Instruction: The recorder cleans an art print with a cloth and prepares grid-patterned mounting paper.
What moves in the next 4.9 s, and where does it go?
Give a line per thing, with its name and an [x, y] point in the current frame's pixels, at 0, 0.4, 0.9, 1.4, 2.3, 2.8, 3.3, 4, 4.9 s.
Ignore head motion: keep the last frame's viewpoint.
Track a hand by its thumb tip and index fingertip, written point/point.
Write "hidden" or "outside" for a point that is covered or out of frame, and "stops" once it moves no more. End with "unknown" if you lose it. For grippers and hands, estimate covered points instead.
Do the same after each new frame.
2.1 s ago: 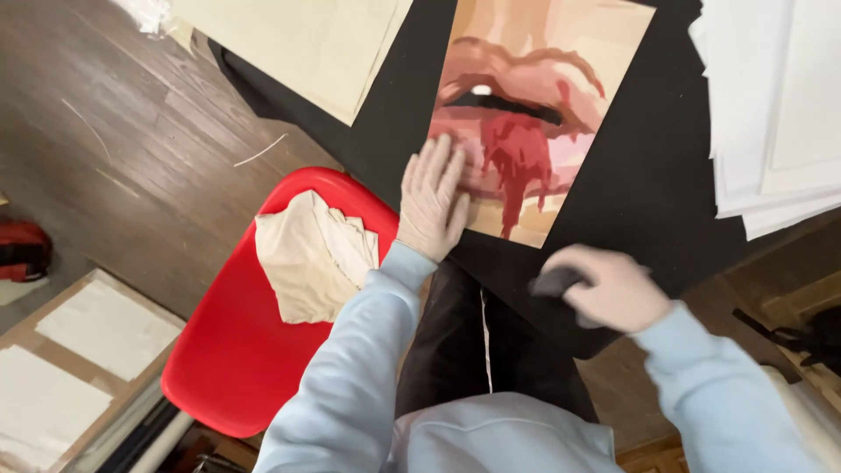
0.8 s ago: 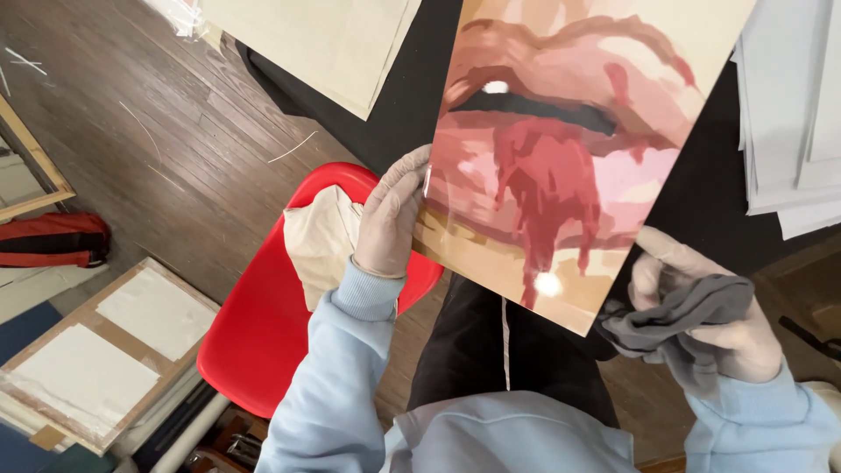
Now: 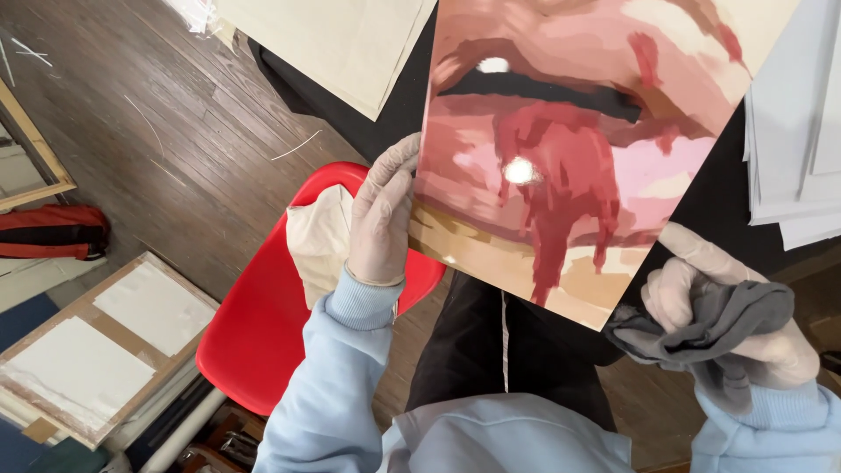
glossy art print of lips: [574, 99] [573, 104] [569, 109] [568, 109] [570, 106] [559, 99] [562, 101] [566, 82] [554, 82]
dark gray cloth: [710, 331] [697, 346] [694, 361] [691, 347] [689, 338] [689, 337] [692, 340] [700, 323] [587, 183]
left hand: [400, 175]/[415, 140] [396, 173]/[415, 140] [398, 172]/[421, 141] [393, 176]/[415, 141] [412, 173]/[422, 140] [417, 170]/[428, 137] [414, 170]/[430, 134] [419, 168]/[436, 131] [492, 158]/[482, 104]
right hand: [731, 332]/[663, 226] [724, 348]/[653, 243] [709, 362]/[641, 254] [702, 354]/[642, 249] [713, 346]/[650, 235] [697, 344]/[641, 233] [704, 348]/[644, 239] [713, 327]/[660, 215] [569, 208]/[546, 178]

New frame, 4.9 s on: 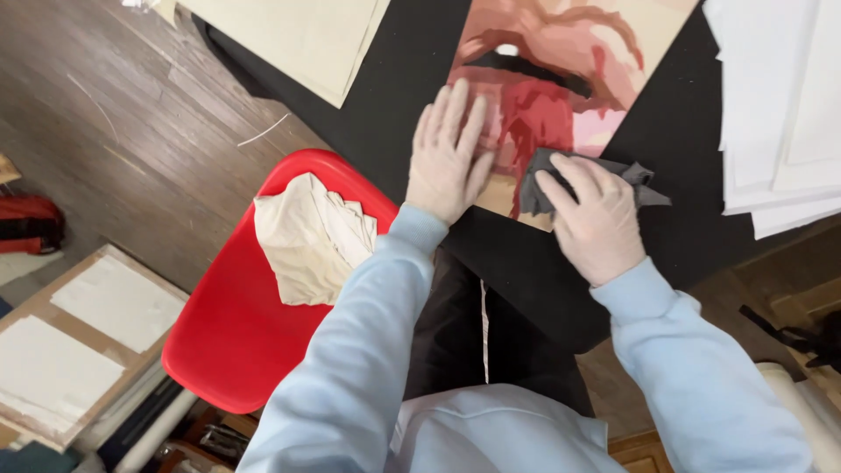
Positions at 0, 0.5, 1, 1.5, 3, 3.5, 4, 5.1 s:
dark gray cloth: [585, 181] [596, 169] [592, 176] [581, 163] [545, 174] [559, 134] [537, 195] [568, 132]
left hand: [485, 152]/[475, 95] [498, 159]/[485, 99] [500, 160]/[485, 100] [499, 162]/[486, 99] [488, 157]/[485, 103] [488, 160]/[485, 108] [483, 160]/[480, 110] [482, 156]/[479, 106]
right hand: [565, 207]/[541, 175] [544, 199]/[533, 191] [556, 205]/[535, 188] [560, 198]/[542, 182] [545, 188]/[549, 169] [542, 173]/[538, 153] [556, 213]/[531, 199] [553, 164]/[546, 156]

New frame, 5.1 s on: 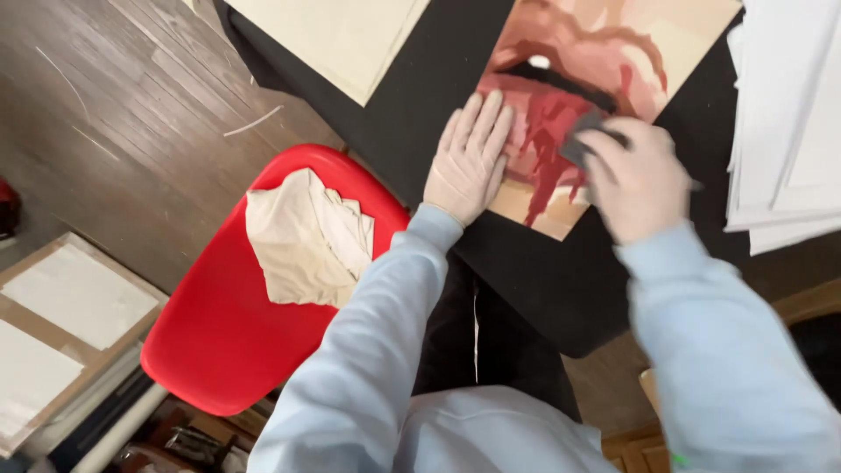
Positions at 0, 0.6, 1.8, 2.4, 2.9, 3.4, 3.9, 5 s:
dark gray cloth: [591, 139] [567, 184] [589, 111] [585, 150] [531, 206] [536, 168] [583, 149] [601, 271]
left hand: [500, 158]/[502, 108] [498, 156]/[499, 103] [497, 154]/[498, 102] [499, 152]/[500, 99] [498, 155]/[500, 102] [497, 156]/[500, 104] [497, 156]/[500, 104] [434, 146]/[442, 123]
right hand: [574, 170]/[567, 162] [584, 212]/[558, 201] [554, 190]/[544, 187] [555, 184]/[548, 181] [546, 198]/[542, 193] [548, 187]/[534, 186] [527, 217]/[511, 210] [615, 226]/[610, 202]

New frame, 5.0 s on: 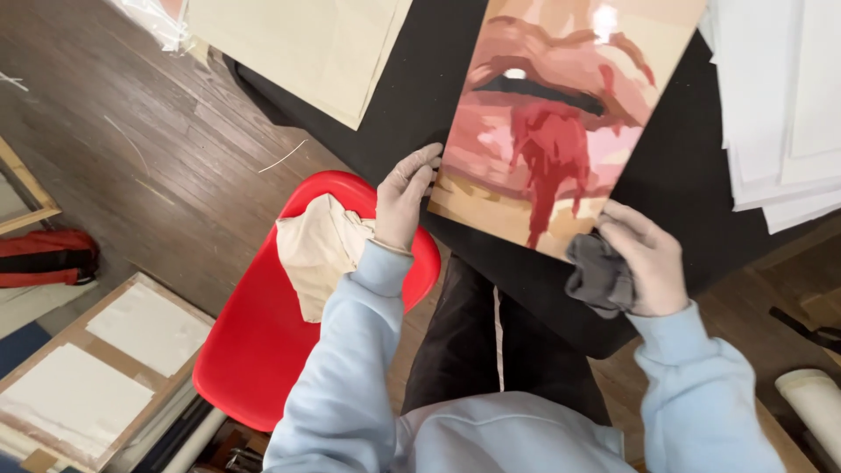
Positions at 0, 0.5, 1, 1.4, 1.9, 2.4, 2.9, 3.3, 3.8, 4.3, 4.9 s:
glossy art print of lips: [561, 89] [561, 109] [570, 97] [554, 84] [547, 83] [553, 78] [552, 74] [553, 73] [561, 70] [596, 85] [595, 94]
dark gray cloth: [599, 273] [616, 294] [624, 314] [620, 340] [609, 331] [609, 322] [607, 323] [605, 322] [607, 318] [621, 318] [610, 320]
left hand: [425, 169]/[431, 147] [412, 177]/[426, 156] [403, 185]/[416, 156] [392, 181]/[401, 152] [386, 181]/[394, 151] [384, 182]/[394, 150] [385, 179]/[394, 147] [384, 179]/[392, 148] [383, 179]/[396, 147] [410, 187]/[424, 156] [424, 195]/[433, 156]
right hand: [606, 228]/[601, 205] [613, 247]/[608, 231] [624, 256]/[619, 232] [620, 286]/[616, 229] [607, 284]/[611, 228] [607, 273]/[615, 217] [606, 277]/[617, 216] [608, 274]/[620, 216] [607, 269]/[620, 209] [632, 270]/[643, 214] [616, 269]/[633, 213]

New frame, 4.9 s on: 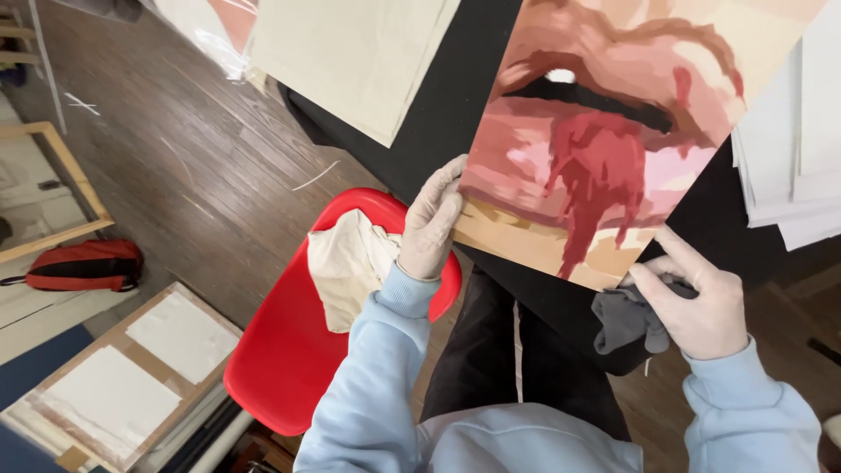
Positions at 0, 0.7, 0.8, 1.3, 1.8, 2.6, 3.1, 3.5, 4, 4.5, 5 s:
glossy art print of lips: [615, 105] [517, 89] [498, 89] outside outside outside outside outside outside outside outside
dark gray cloth: [631, 318] [658, 234] [656, 234] hidden hidden hidden hidden hidden hidden hidden hidden
left hand: [454, 197]/[463, 162] [383, 201]/[392, 166] [364, 188]/[369, 148] outside outside outside outside outside outside outside outside
right hand: [636, 269]/[652, 216] [635, 259]/[677, 223] [627, 248]/[664, 213] outside outside outside outside outside outside outside [537, 99]/[549, 72]

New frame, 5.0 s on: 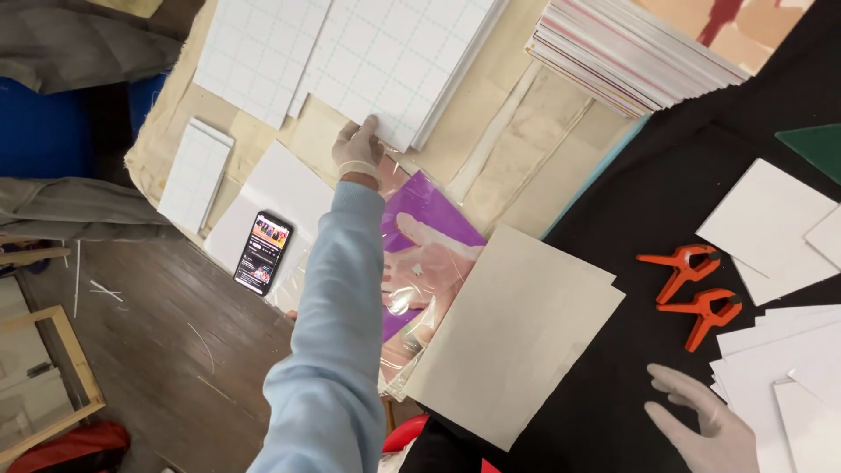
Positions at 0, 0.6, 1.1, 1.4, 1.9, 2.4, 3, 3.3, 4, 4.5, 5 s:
grid-patterned mounting sheet: [397, 46] [393, 80] [579, 387] [596, 429] outside outside outside outside outside outside outside
left hand: [373, 116]/[360, 119] [349, 179]/[344, 179] [514, 460]/[522, 417] outside/[531, 436] outside outside/[561, 458] [518, 472]/[559, 459] outside/[563, 461] [526, 470]/[567, 459] [534, 469]/[571, 457] outside/[572, 466]
right hand: [650, 402]/[652, 370] [660, 430]/[658, 404] outside outside outside outside outside outside outside outside outside

